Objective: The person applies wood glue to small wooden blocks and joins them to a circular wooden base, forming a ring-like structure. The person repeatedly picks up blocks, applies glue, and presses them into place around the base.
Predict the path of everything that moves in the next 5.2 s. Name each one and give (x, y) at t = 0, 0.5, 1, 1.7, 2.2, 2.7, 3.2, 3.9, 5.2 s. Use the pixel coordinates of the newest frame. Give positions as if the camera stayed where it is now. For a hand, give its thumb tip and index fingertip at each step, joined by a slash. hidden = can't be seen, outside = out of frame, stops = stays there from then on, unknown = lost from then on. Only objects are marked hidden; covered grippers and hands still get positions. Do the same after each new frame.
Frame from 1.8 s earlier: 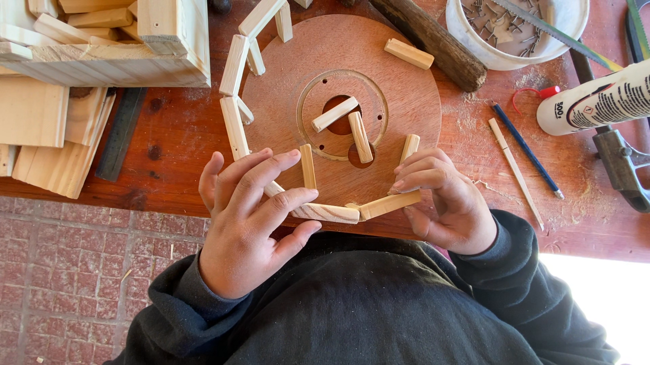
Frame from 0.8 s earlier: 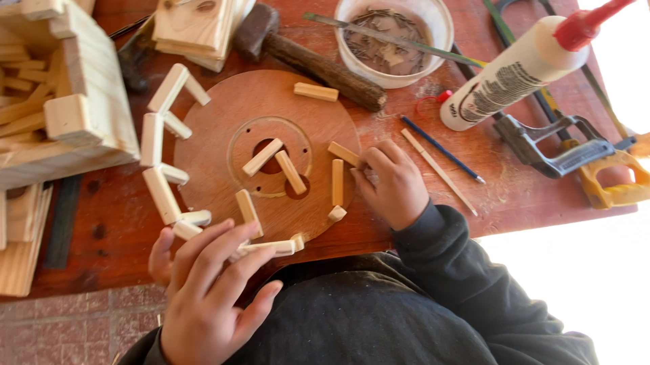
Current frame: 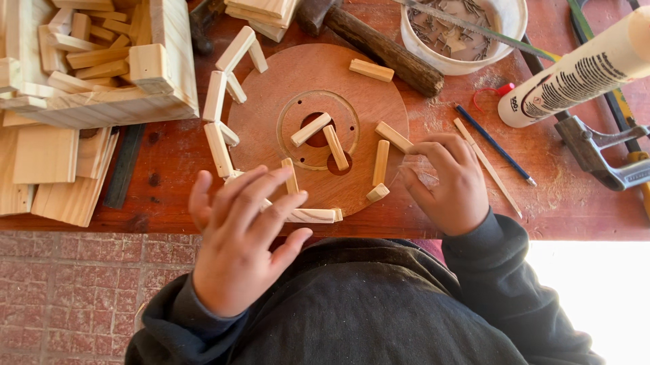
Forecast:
small wooden block: (394, 137) (394, 137) (397, 136) (374, 119) stops
small tan wooden block: hidden hidden hidden hidden hidden hidden (85, 40) (156, 65) hidden
left hand: (310, 226)/(301, 198) (169, 195)/(178, 185) (189, 193)/(198, 186) (176, 174)/(185, 171) (42, 84)/(43, 76) (115, 46)/(142, 61) (64, 16)/outside (154, 74)/(157, 71) outside
right hand: (406, 166)/(409, 152) (399, 151)/(392, 136) (406, 146)/(401, 129) (399, 155)/(367, 148) (388, 144)/(368, 128) (370, 131)/(361, 113) (353, 129)/(343, 116) (373, 128)/(359, 121) (374, 130)/(363, 121)

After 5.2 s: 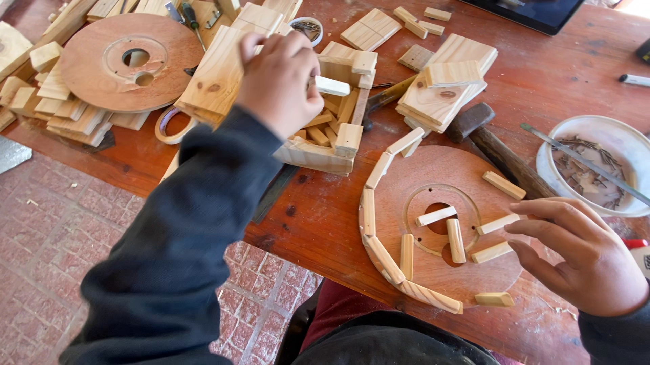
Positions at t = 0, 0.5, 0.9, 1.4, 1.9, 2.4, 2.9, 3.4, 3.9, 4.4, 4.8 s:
pale grained wooden block: (329, 86) (466, 267) (498, 303) (487, 307) (492, 307) (504, 309) (505, 303) (499, 308) (489, 308) stops
left hand: (313, 82)/(310, 80) (428, 262)/(436, 253) (453, 315)/(457, 295) (431, 297)/(435, 297) (433, 297)/(437, 290) (433, 297)/(434, 283) (431, 302)/(435, 287) (417, 299)/(421, 284) (417, 292)/(422, 286) (419, 293)/(421, 286) (413, 296)/(419, 283)
right hand: (515, 242)/(506, 230) (490, 289)/(509, 260) (527, 308)/(530, 295) (519, 306)/(514, 296) (526, 308)/(524, 289) (523, 309)/(521, 293) (531, 302)/(527, 287) (528, 314)/(532, 295) (516, 311)/(522, 295) (512, 309)/(515, 295) (511, 317)/(508, 295)

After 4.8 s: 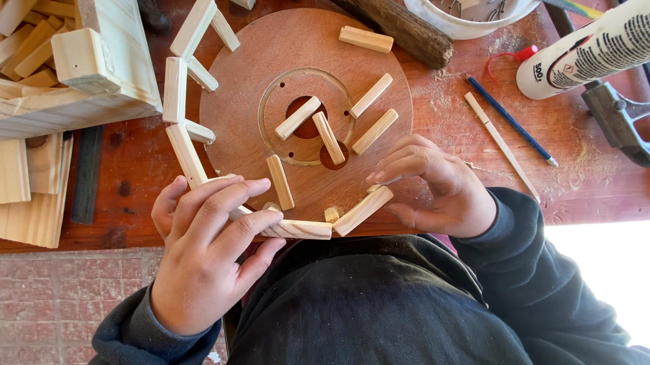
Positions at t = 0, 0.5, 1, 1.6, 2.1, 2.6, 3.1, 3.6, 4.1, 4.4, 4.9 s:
left hand: (281, 232)/(276, 218) (286, 232)/(282, 218) (294, 234)/(290, 216) (322, 242)/(312, 223) (308, 237)/(303, 223) (295, 226)/(300, 227) (299, 230)/(299, 225) (300, 230)/(300, 226) (303, 229)/(302, 222) stops
right hand: (389, 206)/(381, 184) (386, 205)/(376, 185) (386, 206)/(378, 180) (402, 192)/(388, 175) (396, 209)/(386, 181) (399, 205)/(392, 186) (395, 207)/(383, 187) (395, 207)/(385, 188) (389, 208)/(380, 186) (400, 200)/(380, 187) (397, 209)/(384, 186)

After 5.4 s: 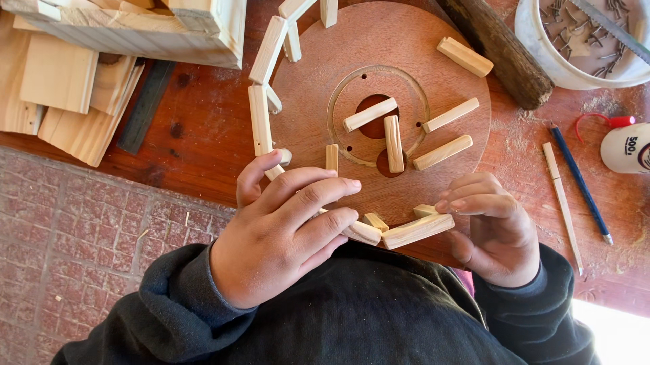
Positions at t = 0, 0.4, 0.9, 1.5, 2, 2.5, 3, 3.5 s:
left hand: (347, 223)/(349, 218) (347, 218)/(347, 221) (348, 223)/(350, 216) (351, 223)/(352, 219) (349, 223)/(351, 220) (340, 226)/(344, 210) (293, 218)/(301, 190) (251, 248)/(292, 212)

